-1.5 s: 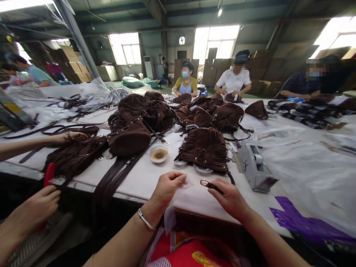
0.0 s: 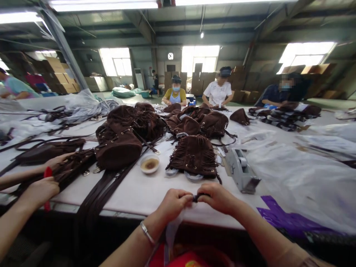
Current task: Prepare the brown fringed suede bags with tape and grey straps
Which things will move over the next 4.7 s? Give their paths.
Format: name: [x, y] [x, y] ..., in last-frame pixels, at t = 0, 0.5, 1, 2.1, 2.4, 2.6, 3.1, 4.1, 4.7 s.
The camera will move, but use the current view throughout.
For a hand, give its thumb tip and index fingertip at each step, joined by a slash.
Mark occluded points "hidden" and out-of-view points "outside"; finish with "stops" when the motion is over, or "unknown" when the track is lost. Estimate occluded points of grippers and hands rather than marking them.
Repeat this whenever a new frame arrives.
translucent grey strap sleeve: [174, 224] [177, 219] [180, 218] [177, 225] [174, 222] [175, 222] [177, 218] [197, 193] [202, 190]
left hand: [193, 198]/[196, 203] [195, 192]/[195, 201] [193, 190]/[195, 200] [197, 202]/[199, 208] [196, 202]/[197, 208] [198, 199]/[198, 207] [200, 190]/[199, 204] [205, 184]/[201, 195] [207, 196]/[202, 188]
right hand: [199, 199]/[199, 202] [204, 195]/[205, 199] [202, 194]/[204, 200] [200, 194]/[202, 200] [204, 194]/[203, 197] [206, 192]/[207, 196] [206, 191]/[208, 196] [211, 186]/[210, 185] [214, 192]/[213, 192]

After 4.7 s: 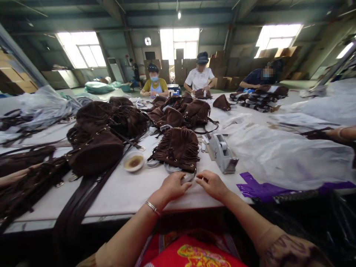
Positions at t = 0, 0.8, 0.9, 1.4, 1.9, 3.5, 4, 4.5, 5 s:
translucent grey strap sleeve: [186, 179] [187, 181] [187, 181] [180, 187] [176, 192] [179, 186] [175, 177] [179, 178] [181, 179]
left hand: [190, 183]/[186, 177] [185, 186]/[183, 187] [186, 186]/[184, 186] [174, 194]/[171, 181] [168, 191]/[170, 184] [173, 185]/[174, 185] unknown
right hand: [197, 178]/[197, 178] [198, 176]/[197, 176] [198, 177]/[197, 177] [200, 174]/[197, 172] [184, 194]/[186, 197] [184, 189]/[185, 190] [181, 192]/[181, 189] [189, 195]/[185, 191] [188, 192]/[183, 192]

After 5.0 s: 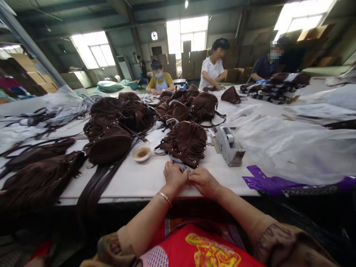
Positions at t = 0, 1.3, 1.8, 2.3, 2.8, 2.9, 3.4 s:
left hand: [186, 170]/[180, 170] [180, 166]/[178, 165] [183, 173]/[186, 172] [182, 178]/[183, 177] [182, 183]/[181, 176] [183, 182]/[180, 177] [187, 179]/[186, 178]
right hand: [192, 182]/[186, 182] [189, 180]/[185, 180] [193, 177]/[187, 175] stops

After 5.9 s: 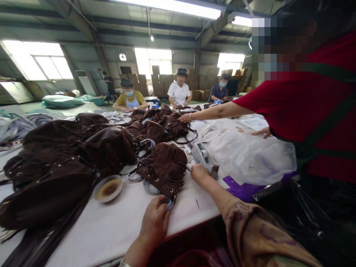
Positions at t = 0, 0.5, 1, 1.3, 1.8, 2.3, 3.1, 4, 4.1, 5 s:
translucent grey strap sleeve: [169, 204] [168, 203] [168, 204] [168, 204] [168, 204] [169, 203] [169, 204] [167, 199] [165, 198] [170, 203]
piece of clear tape: hidden hidden hidden hidden hidden [190, 175] [190, 175] [188, 197] [185, 210] [181, 224]
left hand: [167, 210]/[169, 209] [167, 211]/[169, 211] [166, 212]/[168, 210] [165, 213]/[168, 210] [166, 212]/[169, 209] [167, 211]/[170, 209] [167, 211]/[169, 209] [168, 205]/[168, 208] [169, 199]/[167, 204] [173, 206]/[172, 212]

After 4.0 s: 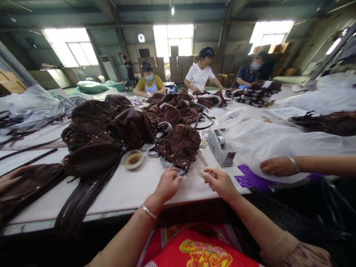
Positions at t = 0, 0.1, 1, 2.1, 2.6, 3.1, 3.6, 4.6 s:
translucent grey strap sleeve: [181, 173] [179, 171] [183, 176] [176, 175] [176, 176] [172, 180] [176, 179] [175, 180]
piece of clear tape: [200, 174] [196, 183] [192, 194] [181, 179] [178, 178] [174, 177] [176, 178] [176, 180]
right hand: [204, 175]/[204, 175] [201, 183]/[202, 187] [186, 178]/[184, 183] [181, 181]/[184, 184] [182, 178]/[178, 182] [176, 174]/[176, 176] [176, 175]/[176, 178] [177, 179]/[180, 183]

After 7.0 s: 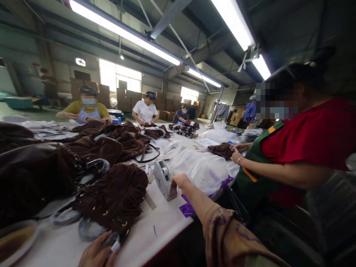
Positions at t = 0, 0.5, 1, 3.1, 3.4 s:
translucent grey strap sleeve: [113, 242] [112, 244] [112, 245] [111, 252] [111, 252]
piece of clear tape: [170, 178] [175, 187] hidden [116, 254] [115, 255]
left hand: [114, 253]/[117, 248] [114, 253]/[115, 250] [112, 255]/[116, 254] [110, 262]/[115, 250] [110, 262]/[116, 248]
right hand: [170, 177]/[172, 181] [176, 185]/[177, 187] unknown

